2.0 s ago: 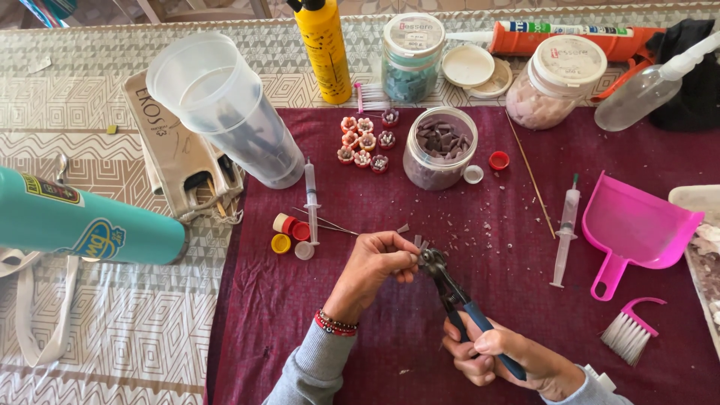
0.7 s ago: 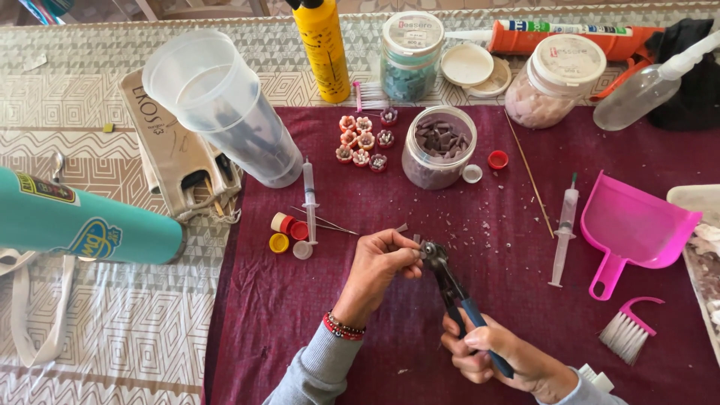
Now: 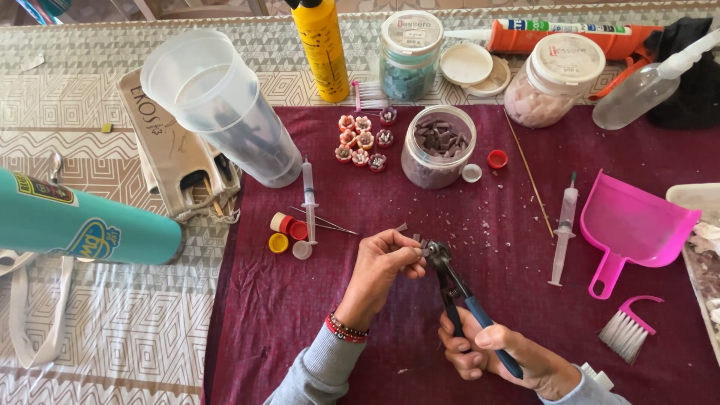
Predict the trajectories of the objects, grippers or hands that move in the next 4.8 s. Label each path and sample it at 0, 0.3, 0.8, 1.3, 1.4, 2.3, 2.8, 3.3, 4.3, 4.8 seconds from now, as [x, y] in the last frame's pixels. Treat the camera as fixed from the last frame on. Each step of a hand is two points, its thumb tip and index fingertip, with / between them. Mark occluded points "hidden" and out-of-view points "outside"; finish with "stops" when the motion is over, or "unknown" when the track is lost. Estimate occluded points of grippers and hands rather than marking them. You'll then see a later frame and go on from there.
blue-handled mosaic nippers: [461, 299] [460, 299] [462, 299] [460, 299] [459, 297] [467, 297] [466, 299] [467, 301] [477, 289] [467, 296]
left hand: [419, 252]/[417, 250] [418, 251]/[417, 250] [421, 248]/[417, 250] [421, 249]/[418, 250] [421, 249]/[418, 250] [424, 248]/[422, 247] [423, 252]/[420, 252] [424, 252]/[421, 252] [422, 246]/[430, 240] [429, 252]/[423, 248]
right hand: [476, 340]/[451, 334] [468, 343]/[455, 336] [477, 344]/[452, 335] [467, 346]/[456, 335] [463, 344]/[456, 334] [483, 341]/[459, 334] [483, 345]/[459, 336] [483, 348]/[460, 339] [490, 330]/[461, 325] [478, 341]/[456, 331]

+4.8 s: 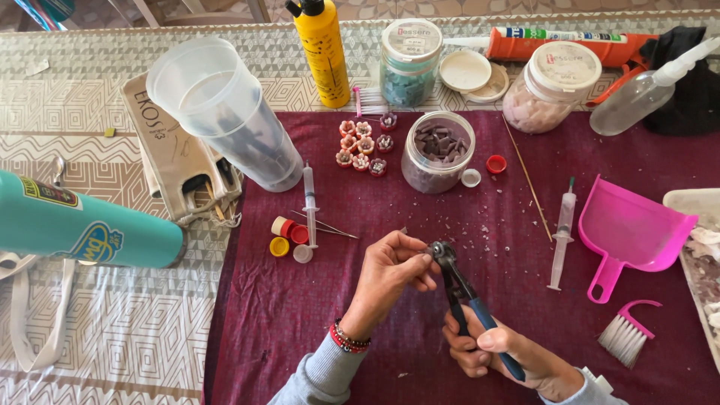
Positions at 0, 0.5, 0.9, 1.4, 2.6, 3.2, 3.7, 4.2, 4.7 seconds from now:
right hand: [478, 344]/[455, 334] [472, 345]/[457, 337] [464, 342]/[460, 334] [468, 345]/[455, 336] [463, 346]/[457, 337] [452, 340]/[455, 336] [463, 346]/[454, 338] [459, 345]/[454, 339] [460, 339]/[455, 335]

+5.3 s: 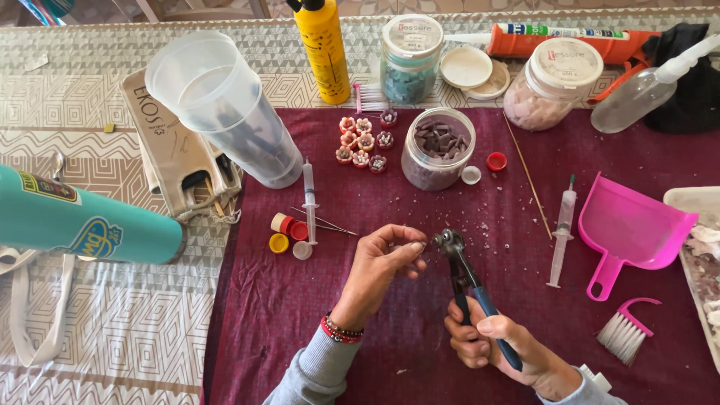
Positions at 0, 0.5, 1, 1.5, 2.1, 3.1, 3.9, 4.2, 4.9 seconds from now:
blue-handled mosaic nippers: [471, 289] [464, 297] [460, 301] [458, 299] [459, 300] [466, 298] [470, 291] stops
right hand: [477, 328]/[460, 322] [469, 340]/[457, 330] [467, 344]/[456, 340] [464, 343]/[460, 335] [469, 342]/[456, 336] [468, 340]/[459, 330] [473, 330]/[461, 324] stops

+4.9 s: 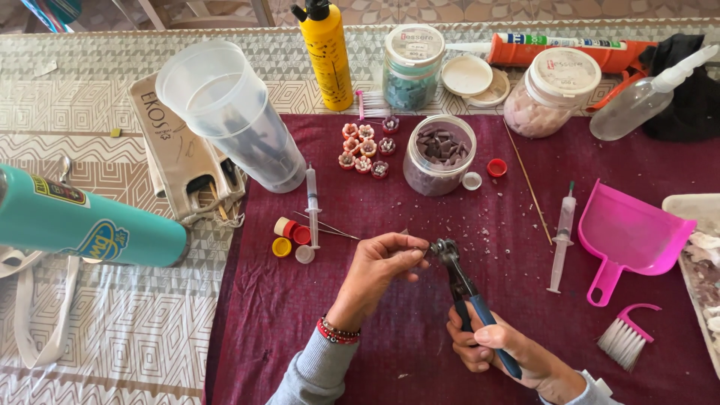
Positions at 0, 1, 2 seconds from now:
right hand: [472, 336]/[460, 329] [467, 347]/[461, 338] [459, 345]/[465, 339]

